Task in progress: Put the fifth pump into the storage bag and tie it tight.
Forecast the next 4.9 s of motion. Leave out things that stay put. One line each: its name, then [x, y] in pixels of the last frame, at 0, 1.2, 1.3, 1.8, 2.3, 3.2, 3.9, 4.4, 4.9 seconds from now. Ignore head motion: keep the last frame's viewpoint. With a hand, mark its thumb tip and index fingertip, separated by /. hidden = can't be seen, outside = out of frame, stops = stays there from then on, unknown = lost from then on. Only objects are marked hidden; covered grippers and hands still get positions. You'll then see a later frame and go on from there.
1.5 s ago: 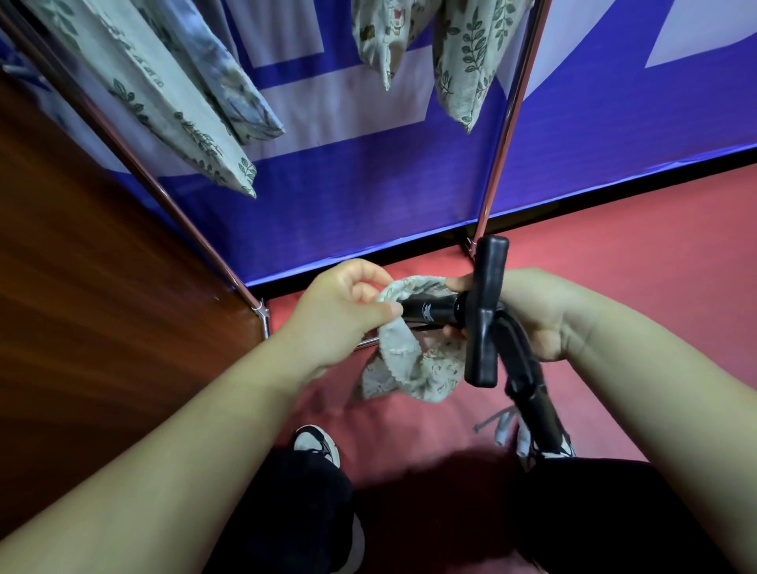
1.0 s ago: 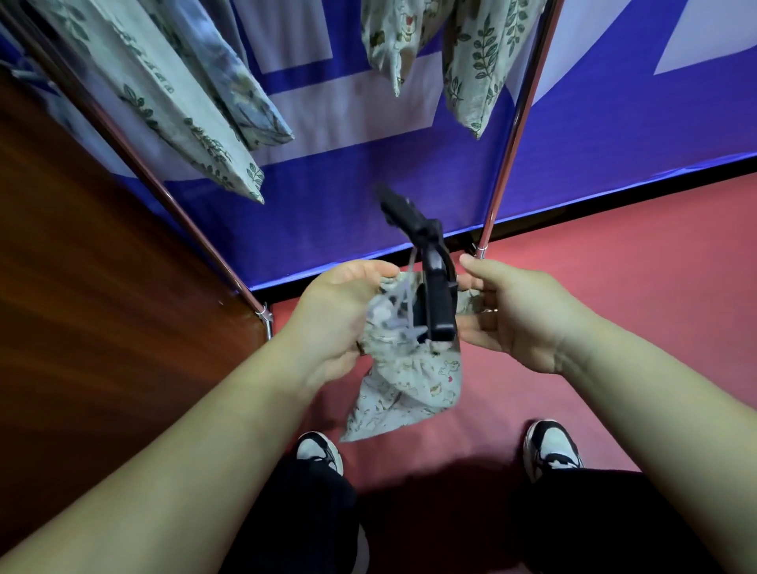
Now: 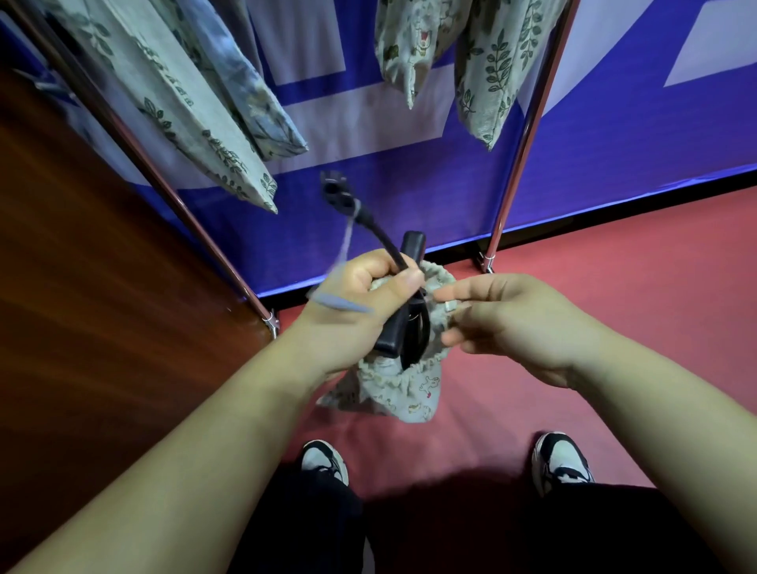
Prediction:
black hand pump with hose: [408, 317] [387, 303] [388, 303] [392, 303] [377, 308] [383, 306] [390, 298] [394, 291] [382, 290]
cream animal-print drawstring bag: [400, 381] [408, 364] [409, 364] [409, 369] [403, 366] [411, 366] [403, 361] [406, 350] [401, 363]
left hand: [421, 270]/[422, 282] [369, 245]/[385, 260] [367, 245]/[383, 259] [370, 245]/[386, 259] [366, 255]/[379, 272] [364, 254]/[375, 269] [359, 263]/[366, 269] [363, 266]/[366, 265] [362, 268]/[366, 272]
right hand: [458, 319]/[433, 303] [470, 292]/[463, 296] [476, 287]/[476, 295] [481, 294]/[470, 270] [475, 285]/[471, 257] [474, 277]/[478, 232] [415, 343]/[421, 316] [407, 335]/[423, 318] [413, 328]/[408, 325]

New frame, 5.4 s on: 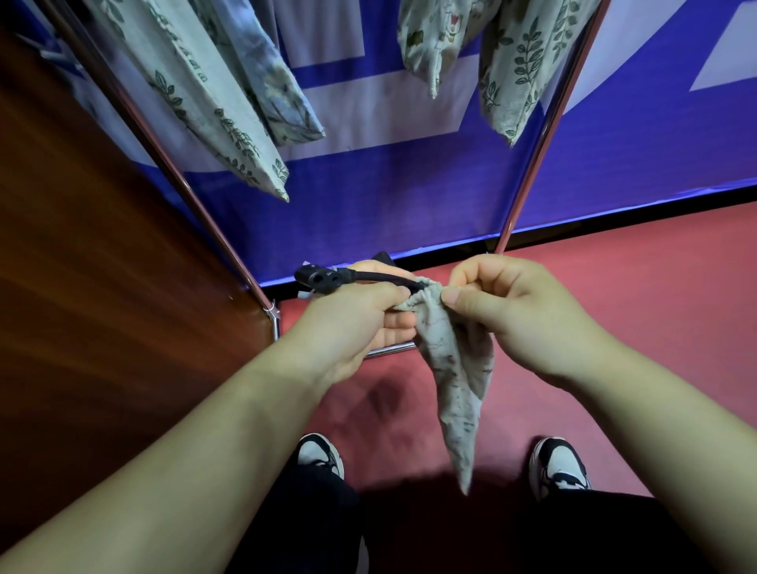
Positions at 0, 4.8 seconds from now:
cream animal-print drawstring bag: [455, 367] [439, 373]
right hand: [445, 292]/[455, 304] [454, 298]/[444, 267]

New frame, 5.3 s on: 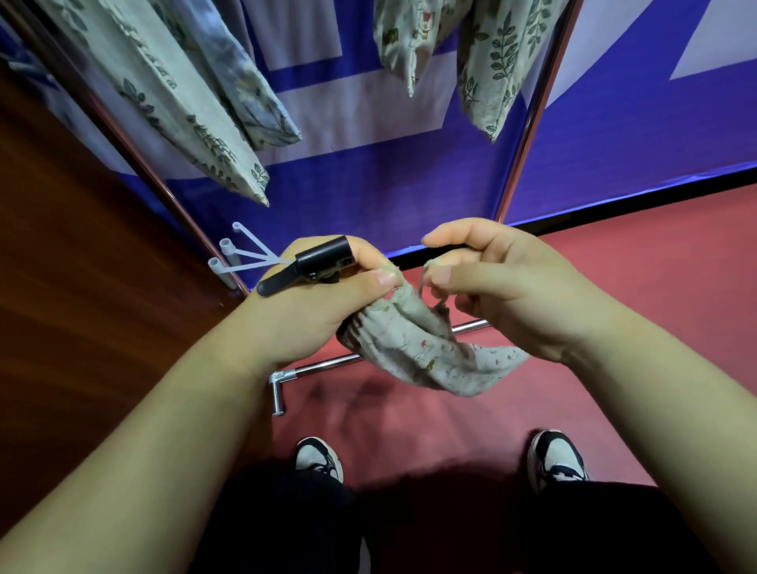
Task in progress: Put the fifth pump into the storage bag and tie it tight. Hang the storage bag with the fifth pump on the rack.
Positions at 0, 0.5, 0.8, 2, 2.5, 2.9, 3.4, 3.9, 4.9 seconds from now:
black hand pump with hose: hidden [331, 277] [332, 281] [359, 282] [314, 216] [228, 90] hidden hidden outside
cream animal-print drawstring bag: [420, 346] [421, 353] [439, 333] [482, 341] [433, 346] [406, 264] [398, 72] outside outside
right hand: [429, 284]/[426, 247] [418, 293]/[416, 256] [436, 281]/[429, 247] [453, 253]/[469, 232] [440, 283]/[434, 252] [409, 106]/[418, 48] unknown

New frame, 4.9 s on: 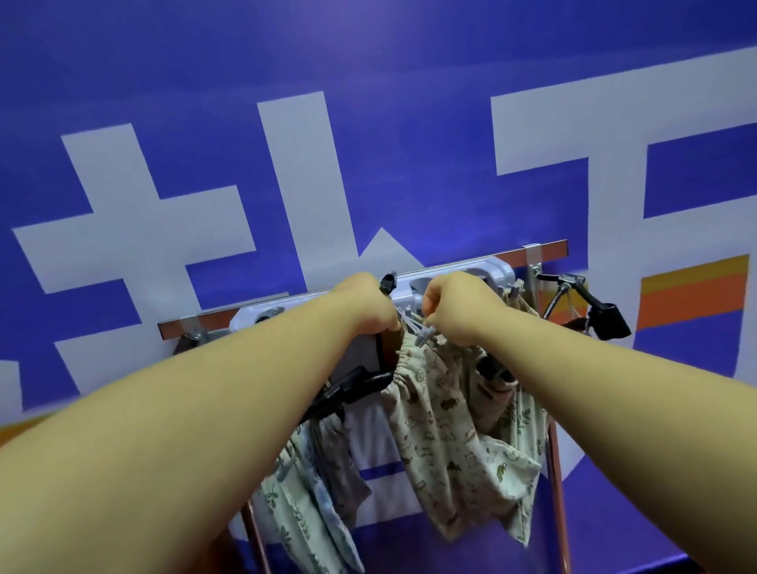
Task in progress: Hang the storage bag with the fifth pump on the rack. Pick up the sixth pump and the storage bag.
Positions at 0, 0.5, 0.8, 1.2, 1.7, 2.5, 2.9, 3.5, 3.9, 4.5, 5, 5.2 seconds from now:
black hand pump with hose: [361, 385] [345, 393] stops
black hand pump with white logo: [86, 475] [86, 475] [86, 475] [86, 475] [86, 475] [86, 475] [86, 475] [61, 479] [99, 480] [87, 490] outside outside
left hand: [398, 326]/[379, 314] [375, 350]/[366, 305] [213, 431]/[216, 349] outside outside outside outside outside outside outside outside outside
right hand: [434, 322]/[428, 319] [421, 312]/[435, 303] [246, 408]/[286, 347] outside outside outside outside [23, 502]/[65, 482] [84, 513]/[90, 492] [84, 529]/[82, 496] outside outside

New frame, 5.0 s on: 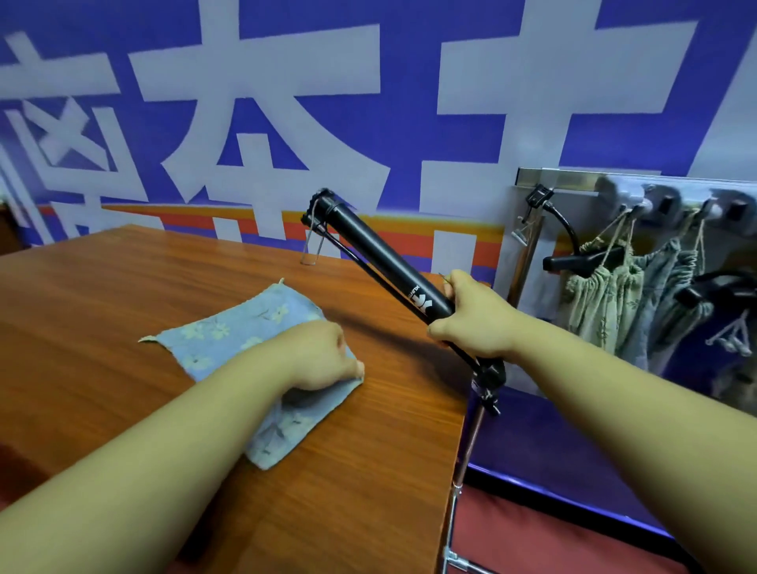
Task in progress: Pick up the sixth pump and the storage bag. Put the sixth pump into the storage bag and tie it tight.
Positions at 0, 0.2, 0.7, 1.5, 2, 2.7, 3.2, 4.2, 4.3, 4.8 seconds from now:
black hand pump with white logo: [402, 279] [406, 285] [434, 304] [488, 324] [708, 381] [686, 496] [721, 502] [695, 571] outside outside
light blue floral drawstring bag: [254, 343] [260, 351] [364, 377] [450, 379] [629, 500] outside outside [567, 546] [561, 548] [554, 534]
small metal inflation needle: [444, 278] [448, 291] [486, 313] [556, 355] hidden hidden outside outside outside outside
left hand: [365, 363]/[339, 362] [339, 383]/[332, 388] [361, 390]/[345, 386] [436, 408]/[429, 404] [661, 449]/[675, 455] [711, 557]/[727, 563] [682, 545]/[695, 533] [597, 505]/[608, 496] [584, 506]/[589, 497] [580, 503]/[595, 466]
right hand: [431, 332]/[449, 301] [429, 350]/[454, 316] [450, 387]/[490, 346] [508, 415]/[554, 378] [753, 500]/outside [722, 573]/outside outside outside outside outside

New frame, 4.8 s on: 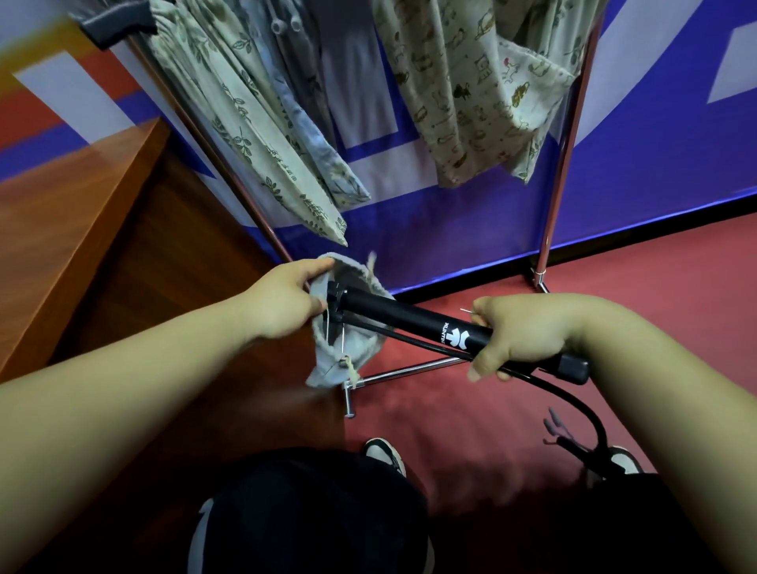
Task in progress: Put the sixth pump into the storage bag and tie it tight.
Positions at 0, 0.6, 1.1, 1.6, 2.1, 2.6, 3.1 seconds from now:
black hand pump with white logo: [447, 331] [415, 348] [427, 369] [428, 372] [421, 359] [414, 333] [433, 279]
light blue floral drawstring bag: [345, 337] [376, 372] [370, 378] [376, 370] [371, 347] [364, 318] [394, 335]
small metal inflation needle: [466, 311] [418, 323] [407, 320] hidden hidden hidden hidden
left hand: [316, 308]/[332, 261] [369, 339]/[384, 292] [378, 345]/[394, 299] [374, 338]/[391, 294] [366, 325]/[392, 279] [341, 286]/[366, 248] [363, 278]/[379, 262]
right hand: [469, 381]/[478, 341] [420, 353]/[421, 359] [411, 325]/[429, 339] [406, 339]/[413, 338] [444, 335]/[447, 326] [461, 388]/[440, 332] [456, 256]/[455, 247]

